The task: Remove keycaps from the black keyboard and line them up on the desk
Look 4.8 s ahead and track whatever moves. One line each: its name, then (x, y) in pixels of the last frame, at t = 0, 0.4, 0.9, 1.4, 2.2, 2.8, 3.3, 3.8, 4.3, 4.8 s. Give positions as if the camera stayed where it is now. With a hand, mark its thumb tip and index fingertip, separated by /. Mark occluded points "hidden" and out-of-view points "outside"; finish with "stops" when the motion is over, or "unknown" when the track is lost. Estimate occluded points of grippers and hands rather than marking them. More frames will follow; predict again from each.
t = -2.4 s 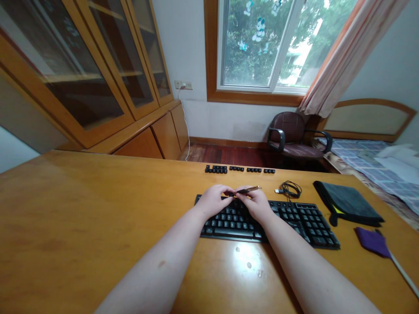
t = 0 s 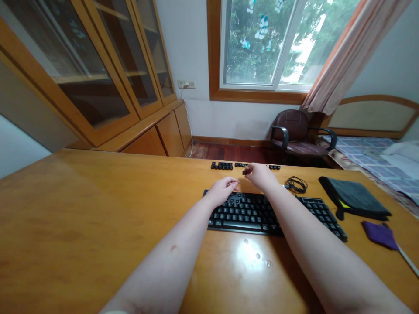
wire keycap puller with black handle: (249, 170) (241, 167) (242, 168) (241, 166) (240, 166) (251, 172) (266, 179) (252, 183) (244, 192) (252, 184)
black keycap: (244, 173) (237, 170) (237, 171) (236, 169) stops
left hand: (237, 184)/(239, 183) (237, 183)/(239, 184) (237, 183)/(239, 184) (237, 183)/(239, 184) (237, 183)/(239, 184) (238, 185)/(239, 186) (245, 201)/(244, 194) (245, 205)/(245, 195) (243, 202)/(242, 199) (247, 198)/(246, 196)
right hand: (247, 175)/(246, 173) (240, 171)/(239, 169) (239, 172)/(238, 168) (239, 169)/(238, 167) (237, 168)/(236, 167) unknown

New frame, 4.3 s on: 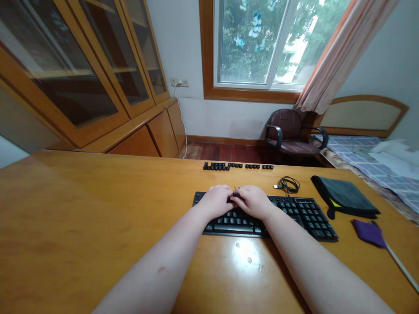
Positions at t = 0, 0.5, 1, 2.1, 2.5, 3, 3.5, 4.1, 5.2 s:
wire keycap puller with black handle: (236, 194) (244, 186) (249, 181) (250, 184) (245, 187) (240, 190) (232, 193) (237, 190) (259, 173)
black keycap: hidden hidden (236, 191) (232, 186) (233, 188) hidden hidden (228, 191) (245, 171)
left hand: (235, 204)/(234, 201) (239, 200)/(238, 198) (237, 197)/(238, 192) (232, 186)/(234, 184) (232, 188)/(234, 184) (232, 189)/(230, 185) (218, 177)/(220, 176) (221, 177)/(223, 177) (228, 180)/(228, 180)
right hand: (233, 198)/(234, 200) (240, 185)/(241, 191) (244, 181)/(240, 187) (245, 185)/(239, 187) (238, 188)/(234, 184) (233, 192)/(233, 193) (231, 197)/(222, 193) (229, 195)/(224, 188) (244, 172)/(245, 167)

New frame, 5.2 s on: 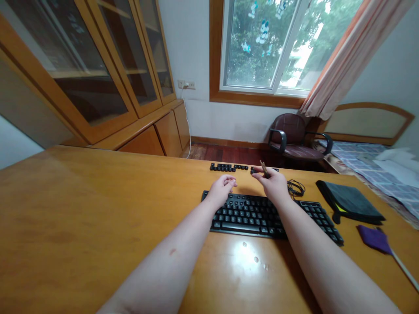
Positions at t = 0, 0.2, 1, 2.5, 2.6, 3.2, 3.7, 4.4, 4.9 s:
wire keycap puller with black handle: (266, 174) (255, 160) (244, 168) (243, 168) (243, 168) (243, 168) (244, 168) (262, 182) (254, 185)
black keycap: (252, 172) (245, 164) (238, 170) stops
left hand: (235, 180)/(235, 180) (233, 179)/(233, 180) (231, 178)/(232, 180) (232, 179)/(233, 180) (232, 180)/(234, 180) (233, 180)/(234, 181) (233, 180)/(234, 181) (240, 190)/(242, 188) (248, 207)/(249, 199)
right hand: (251, 173)/(252, 168) (246, 165)/(246, 162) (240, 171)/(240, 170) (240, 170)/(240, 169) (240, 170)/(240, 169) (241, 170)/(240, 169) (240, 170)/(240, 169) (257, 183)/(255, 178) (251, 187)/(249, 186)

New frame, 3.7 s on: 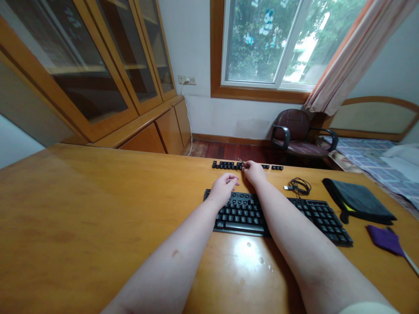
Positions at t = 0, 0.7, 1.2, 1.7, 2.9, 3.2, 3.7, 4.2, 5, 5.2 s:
wire keycap puller with black handle: (247, 166) (267, 181) (259, 184) (257, 187) (262, 185) (260, 188) (257, 188) (259, 185) (263, 184) (263, 186)
left hand: (236, 179)/(238, 180) (244, 189)/(245, 187) (252, 206)/(253, 199) (252, 206)/(253, 199) (252, 200)/(252, 193) (250, 199)/(252, 194) (247, 197)/(251, 193) (247, 193)/(250, 190) (248, 187)/(249, 189) (247, 188)/(248, 186)
right hand: (244, 168)/(243, 167) (262, 182)/(260, 177) (255, 186)/(254, 185) (253, 190)/(251, 189) (257, 188)/(254, 188) (256, 190)/(251, 189) (254, 190)/(248, 189) (254, 188)/(249, 186) (258, 187)/(251, 186) (256, 190)/(250, 189)

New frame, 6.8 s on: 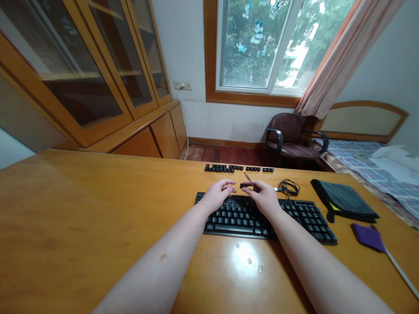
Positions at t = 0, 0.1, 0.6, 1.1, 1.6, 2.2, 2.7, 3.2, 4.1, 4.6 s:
wire keycap puller with black handle: (255, 187) (258, 179) (246, 169) (244, 169) (243, 171) (243, 172) (243, 170) (242, 169) (241, 169) hidden
black keycap: (242, 186) (244, 178) (239, 172) stops
right hand: (243, 188)/(243, 184) (243, 180)/(245, 177) (239, 174)/(240, 171) (237, 173)/(239, 169) (238, 172)/(239, 174) (238, 175)/(241, 174) (238, 173)/(240, 172) stops

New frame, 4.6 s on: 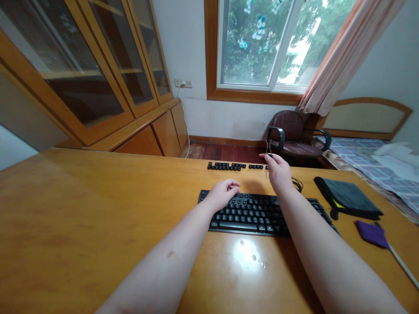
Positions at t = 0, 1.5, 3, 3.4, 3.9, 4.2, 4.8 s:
wire keycap puller with black handle: hidden (249, 188) (250, 190) (249, 193) (257, 185) stops
left hand: (238, 189)/(240, 187) (238, 194)/(233, 200) (245, 205)/(244, 201) (243, 204)/(243, 202) (245, 201)/(245, 199) stops

